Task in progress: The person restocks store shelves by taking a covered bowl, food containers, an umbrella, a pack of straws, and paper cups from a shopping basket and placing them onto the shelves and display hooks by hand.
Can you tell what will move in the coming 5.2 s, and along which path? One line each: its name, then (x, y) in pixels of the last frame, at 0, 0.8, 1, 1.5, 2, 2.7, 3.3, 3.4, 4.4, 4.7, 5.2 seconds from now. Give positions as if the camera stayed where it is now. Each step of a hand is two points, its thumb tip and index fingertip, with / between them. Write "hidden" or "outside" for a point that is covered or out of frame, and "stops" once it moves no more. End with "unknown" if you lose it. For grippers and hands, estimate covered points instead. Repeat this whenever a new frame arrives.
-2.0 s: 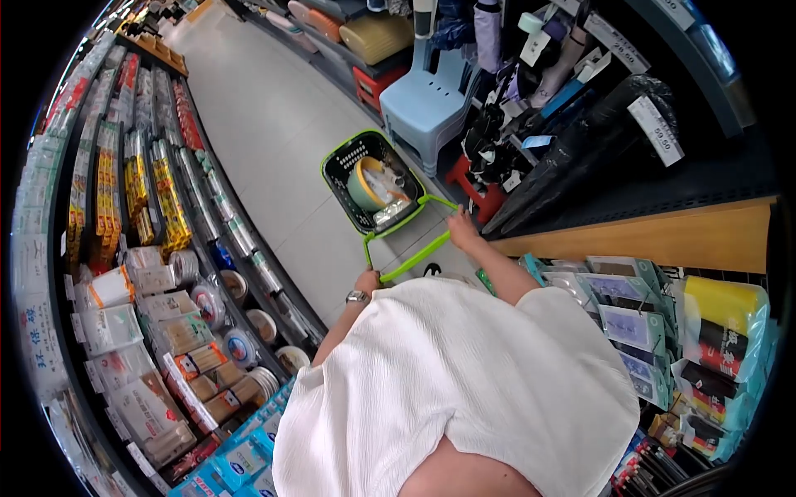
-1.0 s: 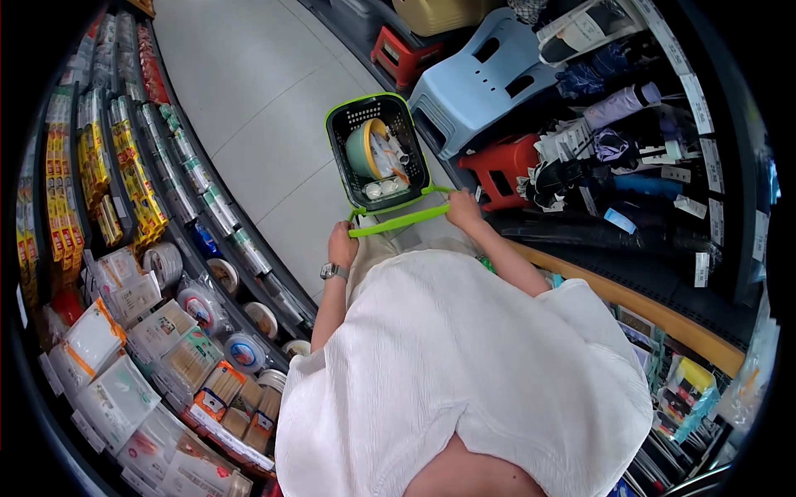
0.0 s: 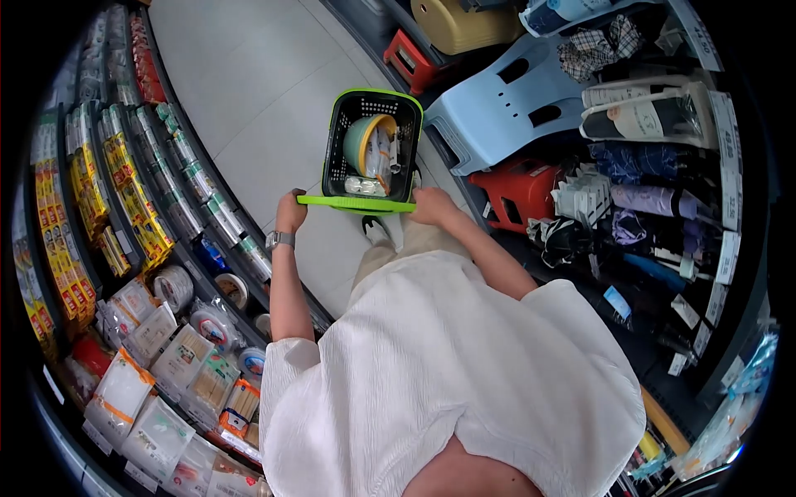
black umbrella in cream-edged package: (396, 149) (396, 149) (396, 149) (396, 149) (397, 153) (395, 157) (382, 151) (385, 141) (501, 140) (579, 139) (637, 120)
left hand: (303, 199)/(305, 192) (391, 172)/(383, 171) (395, 189)/(394, 189) (399, 162)/(398, 168) (403, 154)/(394, 165) (393, 154)/(393, 160) (359, 177)/(376, 172) (357, 171)/(376, 168) (588, 105)/(582, 104) (689, 127)/(679, 124) (717, 126)/(711, 121)
right hand: (411, 213)/(420, 201) (419, 112)/(426, 110) (415, 113)/(423, 110) (410, 118)/(421, 108) (409, 125)/(423, 116) (411, 131)/(420, 125) (384, 97)/(375, 104) (384, 85)/(379, 87) (585, 146)/(583, 124) (689, 164)/(681, 149) (718, 153)/(710, 141)

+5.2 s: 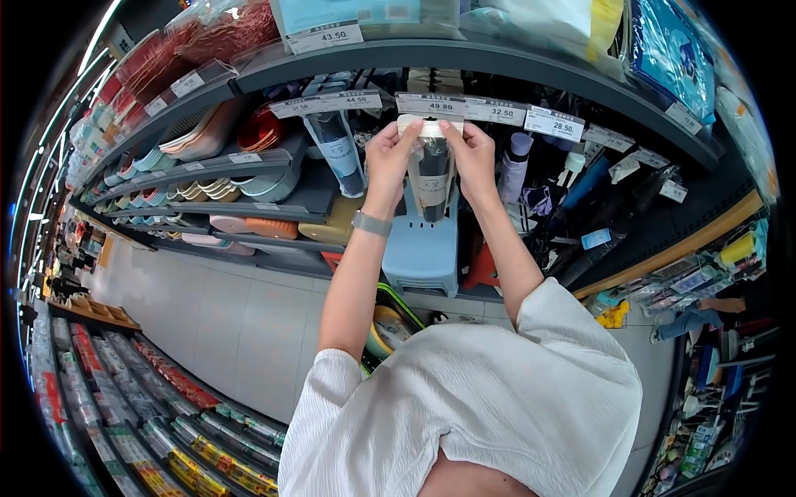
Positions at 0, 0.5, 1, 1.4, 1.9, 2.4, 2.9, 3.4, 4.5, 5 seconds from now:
white and orange pack of straws: (396, 331) (396, 331) (396, 331) (396, 331) (396, 331) (396, 331) (399, 329) (401, 332) (351, 380) (372, 453)
left hand: (418, 123)/(421, 121) (422, 112)/(425, 106) (419, 113)/(416, 110) (382, 248)/(380, 244) (387, 407)/(393, 409) (398, 387)/(403, 388) (405, 340)/(402, 344) (412, 343)/(406, 342) (352, 378)/(339, 384) (385, 469)/(371, 473)
right hand: (445, 125)/(439, 125) (452, 115)/(449, 110) (445, 121)/(454, 115) (429, 222)/(436, 203) (417, 332)/(417, 328) (422, 357)/(425, 357) (426, 369)/(428, 371) (425, 343)/(427, 343) (371, 365)/(363, 360) (377, 461)/(359, 453)

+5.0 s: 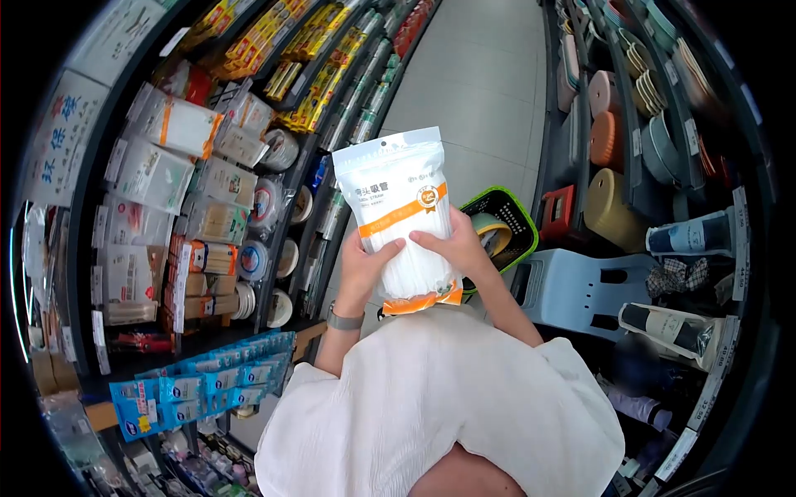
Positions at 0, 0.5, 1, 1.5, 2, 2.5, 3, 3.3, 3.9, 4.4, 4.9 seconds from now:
white and orange pack of straws: (400, 221) (300, 270) (247, 306) (225, 276) (210, 180) (197, 144) (182, 128) (175, 121) stops
left hand: (401, 241)/(391, 221) (274, 289)/(277, 276) (212, 313)/(210, 301) (191, 278)/(191, 275) (172, 173)/(178, 175) (163, 138)/(170, 138) (148, 123)/(154, 124) (142, 119)/(148, 122) (141, 115)/(140, 116) stops
right hand: (415, 233)/(419, 211) (288, 288)/(297, 260) (245, 324)/(249, 307) (206, 268)/(213, 260) (188, 149)/(191, 149) (175, 116)/(180, 116) (159, 103)/(164, 101) (151, 98)/(154, 98) stops

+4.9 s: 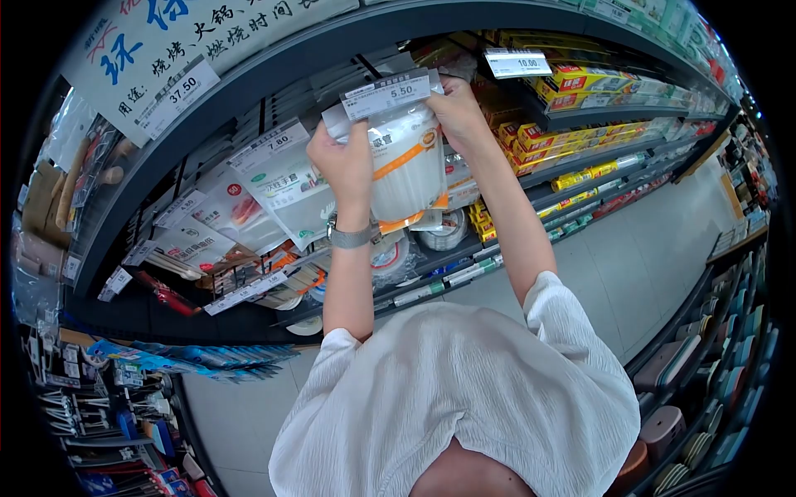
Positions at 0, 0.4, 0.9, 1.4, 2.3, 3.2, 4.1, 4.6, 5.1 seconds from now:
white and orange pack of straws: (398, 159) (396, 159) (395, 161) (396, 177) (398, 158) stops
left hand: (361, 116)/(356, 104) (361, 116)/(355, 105) (361, 113)/(352, 101) (400, 175)/(372, 166) (408, 272)/(406, 272) (375, 322)/(372, 326) (368, 388)/(362, 389) (345, 412)/(337, 413) (342, 411)/(334, 412)
right hand: (412, 91)/(406, 89) (409, 88)/(405, 84) (408, 89)/(404, 80) (420, 136)/(429, 117) (460, 246)/(459, 247) (435, 438)/(429, 439) (433, 472)/(430, 471) (464, 463)/(464, 466) (485, 459)/(479, 465)

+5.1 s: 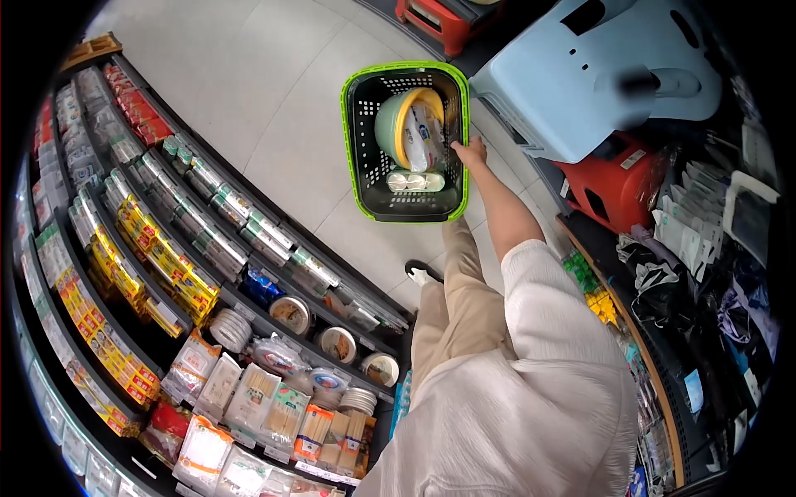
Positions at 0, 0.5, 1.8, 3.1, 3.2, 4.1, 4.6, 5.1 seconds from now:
black shopping basket with green handle: (405, 142) (398, 167) (408, 279) (420, 279) (413, 271) (327, 252) (302, 225) (246, 163)
left hand: (407, 385)/(411, 390) (403, 370)/(404, 372) (425, 387)/(418, 385) (497, 356)/(491, 355) (492, 350)/(487, 350) (426, 358)/(420, 355) (407, 343)/(397, 342) (360, 283)/(359, 283)
right hand: (451, 145)/(472, 140) (435, 192)/(442, 189) (487, 380)/(492, 368) (545, 345)/(544, 342) (542, 341)/(540, 338) (474, 325)/(473, 319) (443, 311)/(446, 304) (388, 244)/(388, 235)

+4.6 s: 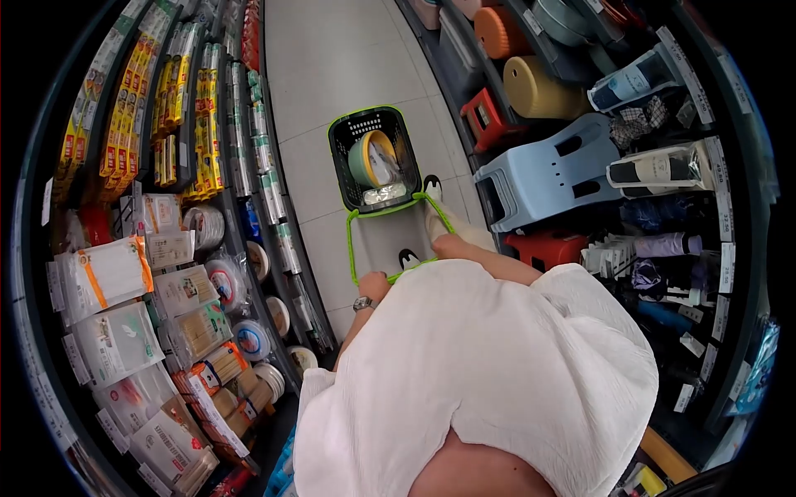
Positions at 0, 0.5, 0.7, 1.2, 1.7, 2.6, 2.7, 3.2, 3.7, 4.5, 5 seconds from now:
black shopping basket with green handle: (374, 160) (366, 103) (365, 81) (357, 49) (321, 23) outside outside outside outside (254, 0) outside
left hand: (394, 280)/(382, 282) (385, 217)/(382, 220) (388, 186)/(383, 187) (394, 135)/(384, 139) (355, 79)/(350, 83) (289, 46)/(282, 47) (292, 38)/(286, 39) (294, 25)/(288, 27) (250, 33)/(251, 33) (232, 41)/(234, 39) (233, 30)/(232, 29)
right hand: (439, 255)/(441, 253) (437, 184)/(438, 181) (437, 151)/(436, 148) (430, 94)/(428, 90) (393, 53)/(391, 52) (323, 19)/(327, 20) (326, 16)/(331, 17) (327, 8)/(330, 8) (291, 22)/(296, 23) (269, 29)/(275, 29) (263, 20)/(269, 21)

